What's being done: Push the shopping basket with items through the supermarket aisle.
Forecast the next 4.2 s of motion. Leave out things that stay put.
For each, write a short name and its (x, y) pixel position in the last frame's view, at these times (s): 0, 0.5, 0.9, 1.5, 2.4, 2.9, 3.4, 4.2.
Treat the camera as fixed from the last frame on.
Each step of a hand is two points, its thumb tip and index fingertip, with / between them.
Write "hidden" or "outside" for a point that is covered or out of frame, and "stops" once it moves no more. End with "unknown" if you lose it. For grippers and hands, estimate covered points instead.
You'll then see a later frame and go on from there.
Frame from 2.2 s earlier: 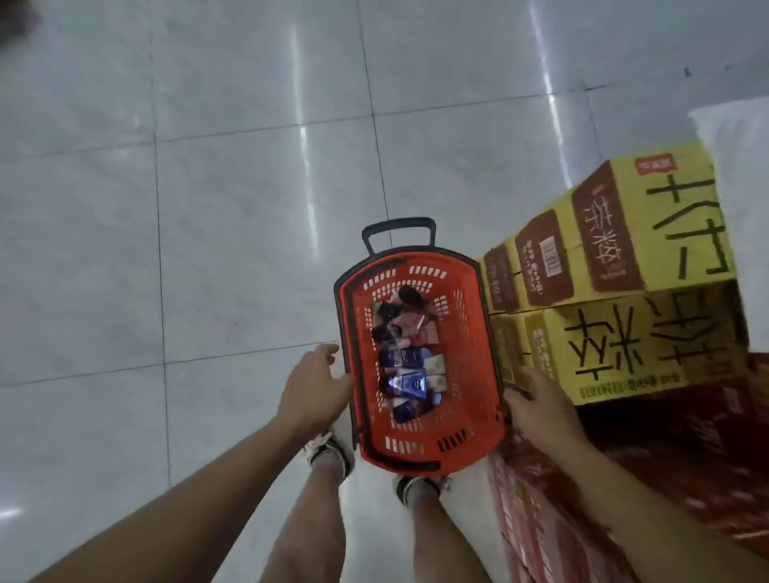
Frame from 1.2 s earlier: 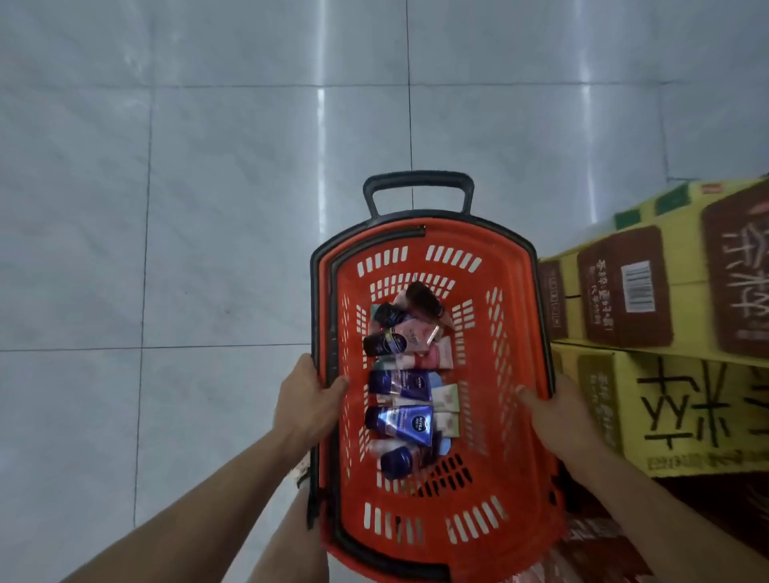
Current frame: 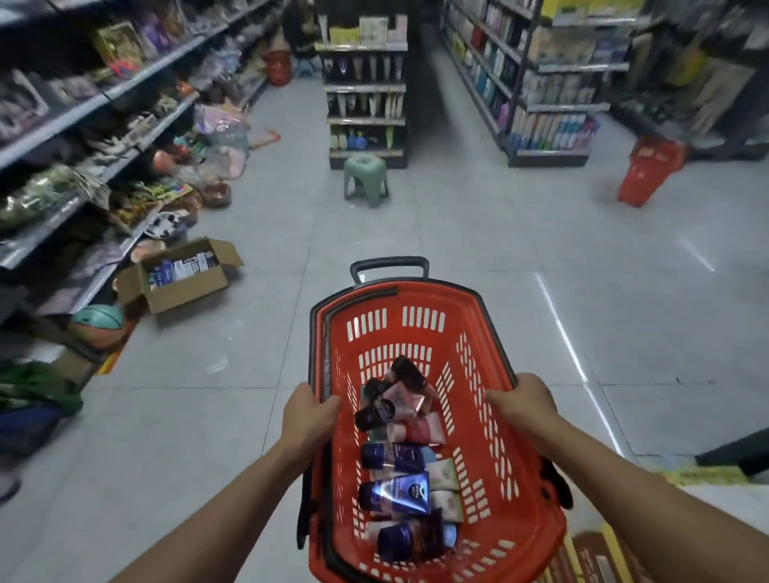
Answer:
red shopping basket: (423, 439) (440, 292) (437, 219) (437, 148) (463, 95) (457, 74) (451, 58) (411, 54)
left hand: (347, 386)/(337, 389) (380, 262)/(367, 267) (388, 192)/(379, 199) (400, 127)/(393, 134) (432, 85)/(427, 90) (431, 67)/(426, 71) (430, 54)/(425, 58) (394, 54)/(391, 60)
right hand: (482, 389)/(494, 387) (481, 261)/(488, 264) (473, 196)/(480, 202) (466, 136)/(472, 142) (483, 83)/(487, 87) (475, 68)/(478, 70) (463, 54)/(465, 56) (418, 52)/(421, 52)

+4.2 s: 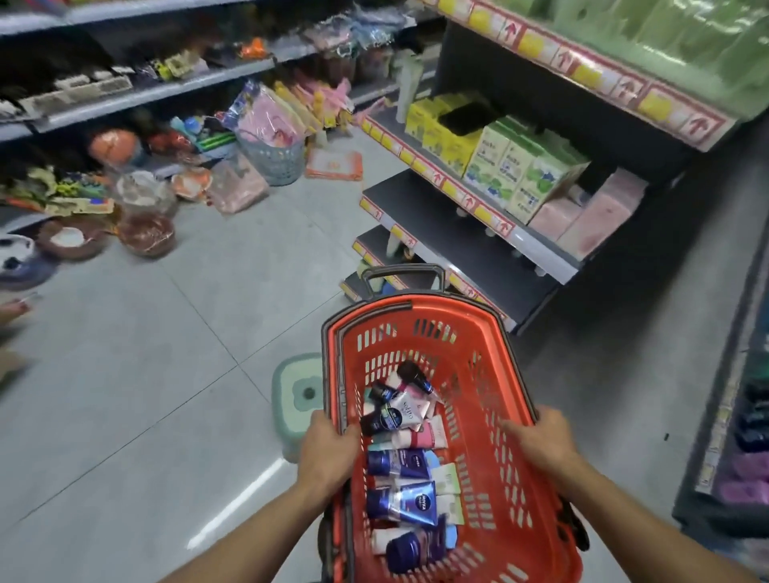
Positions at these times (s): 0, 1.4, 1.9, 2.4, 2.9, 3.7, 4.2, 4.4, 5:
red shopping basket: (435, 445) (379, 343) (362, 355) (363, 345) stops
left hand: (364, 411)/(346, 414) (345, 344)/(343, 345) (327, 358)/(320, 360) (334, 352)/(328, 356) (343, 354)/(336, 355) (317, 346)/(306, 345) (290, 298)/(282, 294) (288, 280)/(280, 274) (338, 235)/(329, 232)
right hand: (500, 423)/(512, 428) (409, 321)/(413, 318) (389, 332)/(396, 330) (390, 323)/(395, 320) (389, 319)/(394, 313) (381, 326)/(391, 332) (355, 306)/(363, 314) (348, 290)/(359, 299) (392, 252)/(399, 267)

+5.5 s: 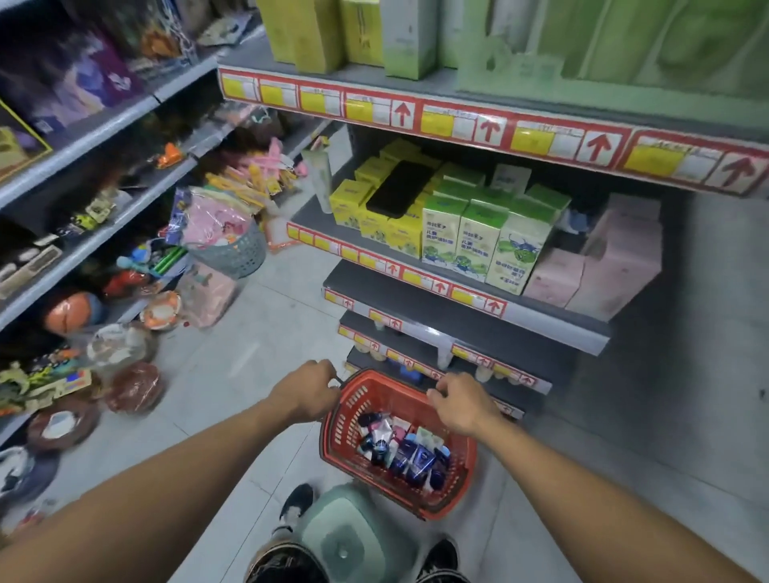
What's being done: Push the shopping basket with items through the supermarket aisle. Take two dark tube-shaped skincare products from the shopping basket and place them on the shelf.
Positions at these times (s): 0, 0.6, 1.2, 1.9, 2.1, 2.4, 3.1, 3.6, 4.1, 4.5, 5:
silver and black Softto tube: (381, 440) (381, 440) (381, 440) (381, 440) (381, 440) (381, 440) (381, 440) (389, 436) (391, 428) (388, 403) (362, 382)
blue Nivea Men tube: (419, 464) (419, 464) (419, 464) (419, 464) (419, 464) (419, 464) (419, 464) (416, 451) (422, 441) (421, 416) (409, 400)
left hand: (340, 384)/(330, 373) (347, 353)/(344, 352) (361, 390)/(358, 393) (381, 418)/(381, 421) (380, 428)/(379, 431) (376, 439)/(375, 442) (390, 441)/(376, 420) (391, 444)/(387, 419) (398, 439)/(384, 419) (391, 419)/(384, 395) (369, 399)/(353, 375)
right hand: (431, 391)/(443, 411) (412, 374)/(419, 392) (412, 416)/(414, 424) (414, 437)/(416, 442) (415, 448)/(418, 455) (412, 458)/(415, 468) (413, 464)/(419, 465) (412, 462)/(421, 459) (412, 454)/(423, 451) (409, 424)/(424, 422) (393, 406)/(416, 405)

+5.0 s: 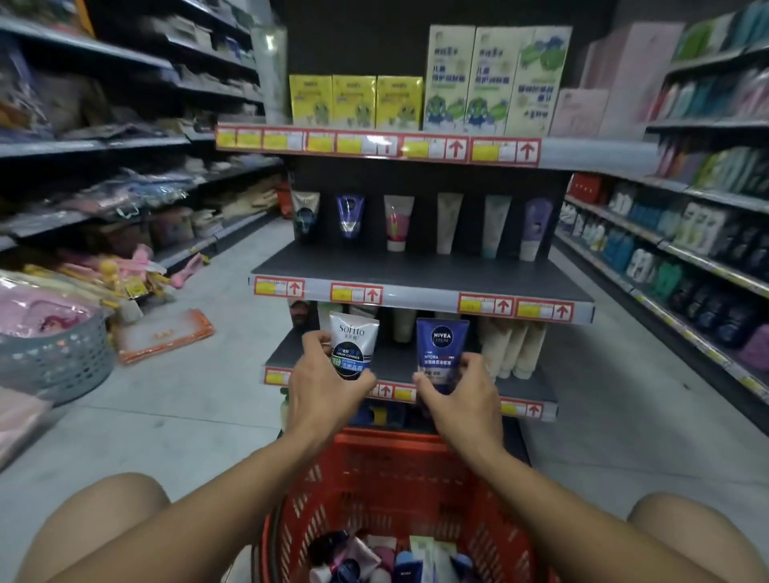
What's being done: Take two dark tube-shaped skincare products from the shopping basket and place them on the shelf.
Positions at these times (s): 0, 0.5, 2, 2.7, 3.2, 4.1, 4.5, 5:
silver and black Softto tube: (351, 346) (304, 262) (296, 210) stops
blue Nivea Men tube: (440, 353) (402, 275) (344, 213) stops
left hand: (371, 375)/(332, 340) (328, 287)/(285, 256) (308, 236)/(287, 238) (307, 236)/(292, 241) (311, 244)/(281, 232) (307, 267)/(304, 256) (339, 336)/(340, 326) (361, 445)/(360, 441)
right hand: (416, 374)/(451, 363) (376, 297)/(413, 286) (329, 240)/(350, 242) (335, 238)/(350, 239) (334, 243)/(354, 244) (362, 283)/(366, 273) (389, 345)/(397, 332) (406, 448)/(413, 440)

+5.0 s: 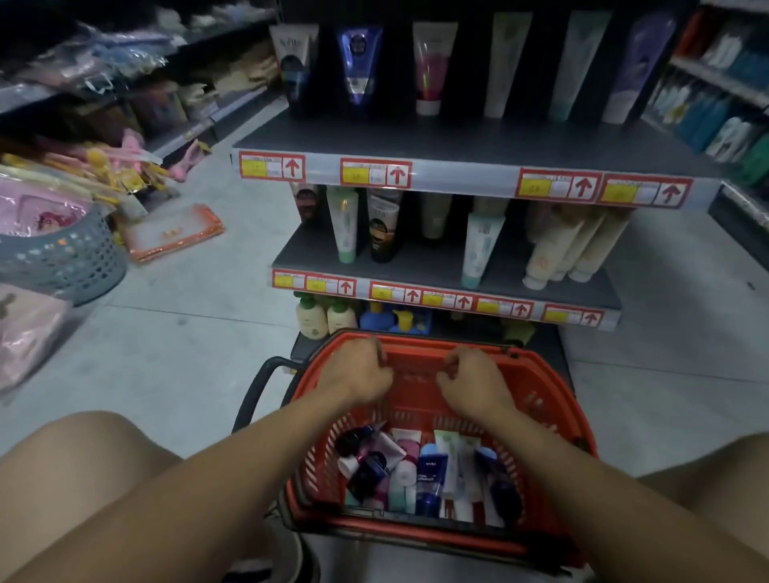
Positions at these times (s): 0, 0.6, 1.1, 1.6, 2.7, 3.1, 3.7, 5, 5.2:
silver and black Softto tube: (374, 468) (374, 468) (385, 459) (390, 462) (381, 356) (356, 282) (284, 136) (289, 91) (291, 87)
blue Nivea Men tube: (430, 483) (430, 483) (427, 468) (428, 468) (451, 358) (450, 282) (394, 124) (356, 93) (357, 90)
left hand: (387, 371)/(385, 366) (392, 444)/(381, 444) (374, 474)/(369, 451) (392, 479)/(372, 461) (401, 379)/(368, 368) (390, 309)/(345, 294) (320, 158)/(270, 150) (308, 120)/(278, 114) (310, 114)/(281, 112)
right hand: (438, 374)/(446, 365) (443, 466)/(451, 471) (408, 499)/(432, 495) (420, 511)/(434, 505) (430, 391)/(453, 383) (421, 321)/(453, 314) (371, 183)/(406, 173) (342, 135)/(364, 135) (338, 131)/(362, 136)

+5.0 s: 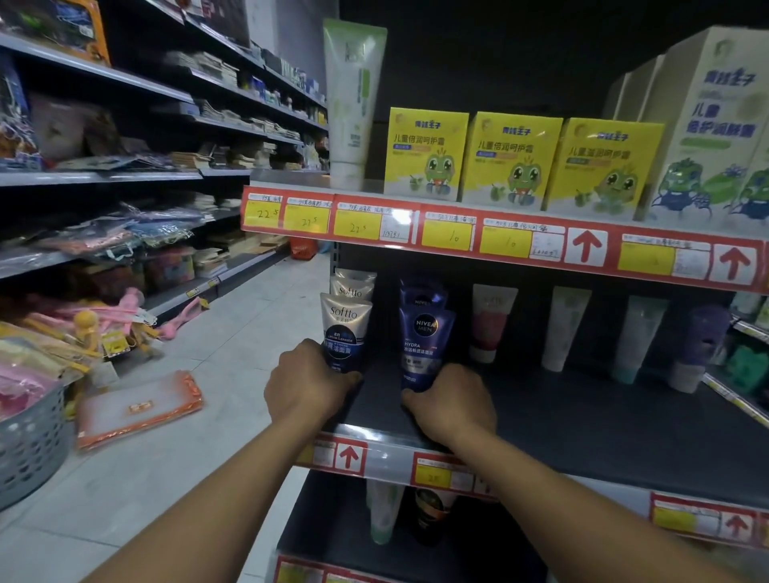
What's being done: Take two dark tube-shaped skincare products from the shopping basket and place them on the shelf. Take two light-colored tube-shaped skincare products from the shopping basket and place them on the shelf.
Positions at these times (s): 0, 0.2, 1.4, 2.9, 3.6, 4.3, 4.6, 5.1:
left hand: (363, 368)/(326, 353) (365, 358)/(329, 348) (351, 421)/(356, 411) outside outside outside outside outside
right hand: (403, 389)/(425, 385) (397, 382)/(421, 383) (450, 440)/(450, 421) outside outside outside outside outside

